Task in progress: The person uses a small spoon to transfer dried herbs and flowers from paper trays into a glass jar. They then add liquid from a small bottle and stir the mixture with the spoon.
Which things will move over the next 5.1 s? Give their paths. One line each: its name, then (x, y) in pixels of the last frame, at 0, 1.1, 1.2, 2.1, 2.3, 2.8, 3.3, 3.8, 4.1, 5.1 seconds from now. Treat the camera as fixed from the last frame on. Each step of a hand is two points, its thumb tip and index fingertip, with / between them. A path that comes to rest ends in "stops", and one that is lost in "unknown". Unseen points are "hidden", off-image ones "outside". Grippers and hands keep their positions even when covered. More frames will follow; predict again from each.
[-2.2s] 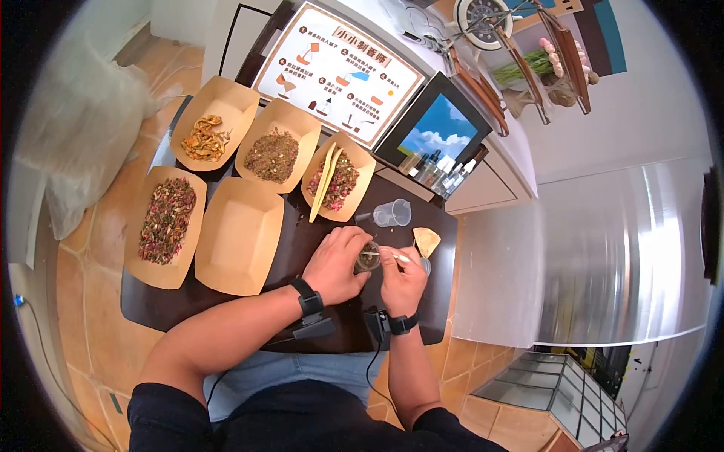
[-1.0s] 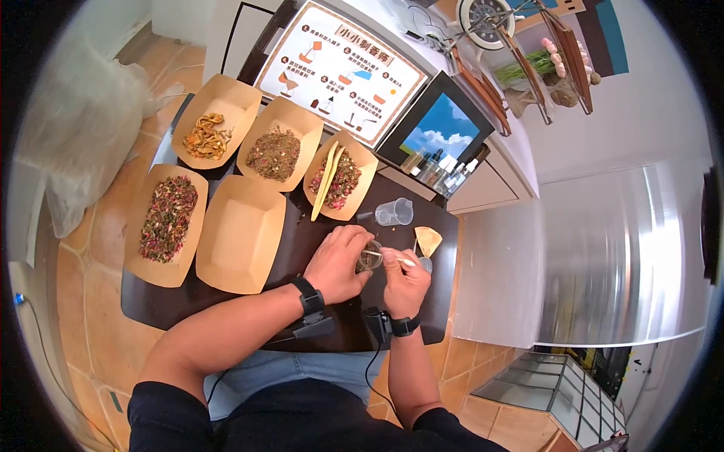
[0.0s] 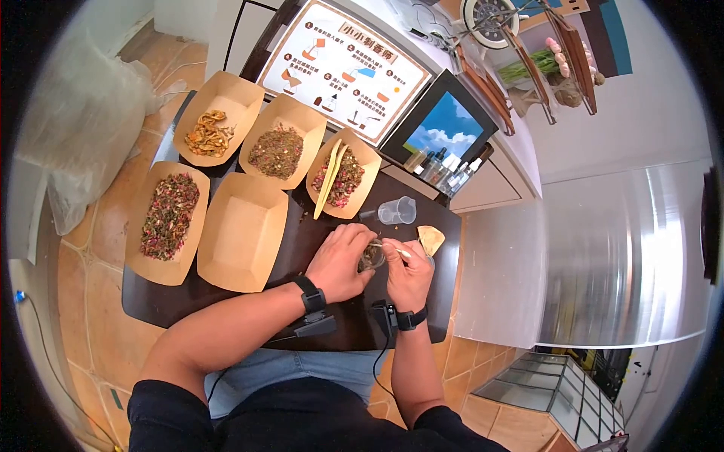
small white spoon: (390, 249) (420, 272) (421, 271) (453, 282) (461, 282) (456, 282) (453, 282) (422, 273) (401, 266) (384, 266)
glass jar of herbs: hidden (374, 245) (376, 247) (381, 256) (382, 259) (384, 254) (387, 260) (379, 262) stops
right hand: (386, 245)/(386, 239) (427, 270)/(420, 261) (430, 270)/(422, 261) (473, 287)/(457, 275) (481, 287)/(465, 276) (475, 284)/(459, 275) (471, 285)/(456, 276) (423, 269)/(419, 264) (400, 261)/(403, 255) (377, 261)/(378, 260)

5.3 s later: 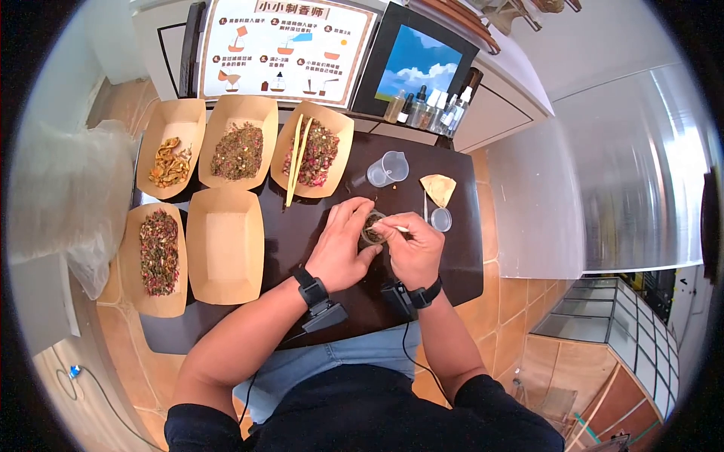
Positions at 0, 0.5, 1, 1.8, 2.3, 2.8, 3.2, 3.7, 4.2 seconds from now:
right hand: (381, 224)/(384, 221) (385, 226)/(390, 224) (388, 222)/(391, 219) (389, 222)/(397, 200) (391, 219)/(399, 195) (394, 220)/(397, 203) (383, 230)/(397, 202) (443, 221)/(439, 251) (409, 227)/(413, 253)

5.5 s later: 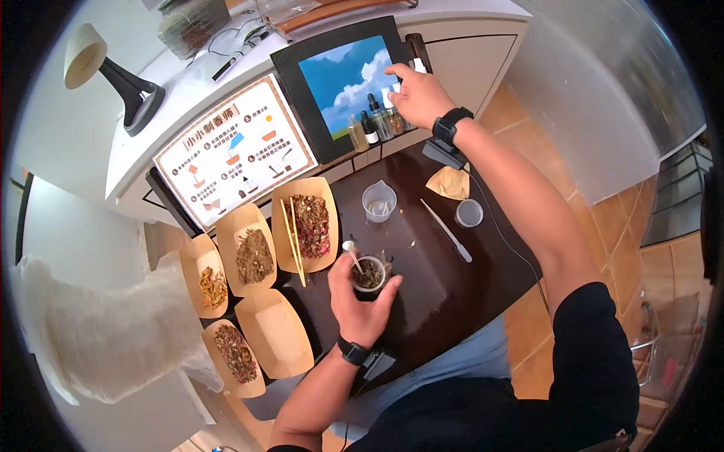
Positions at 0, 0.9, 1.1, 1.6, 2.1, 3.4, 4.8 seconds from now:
small clear spray bottle: (395, 121) (393, 120) (393, 118) (390, 108) (470, 189) (414, 316) (380, 307)
white spray cap: (387, 98) (387, 97) (387, 96) (387, 85) (499, 183) (433, 314) (454, 287)
left hand: (394, 279)/(355, 254) (401, 282)/(368, 252) (401, 283)/(368, 253) (400, 282)/(368, 252) (409, 290)/(354, 254) (423, 337)/(417, 323) (379, 328)/(375, 310)
right hand: (391, 94)/(387, 73) (381, 96)/(387, 85) (380, 96)/(389, 87) (377, 83)/(394, 80) (514, 175)/(511, 179) (433, 320)/(435, 319) (448, 300)/(445, 275)

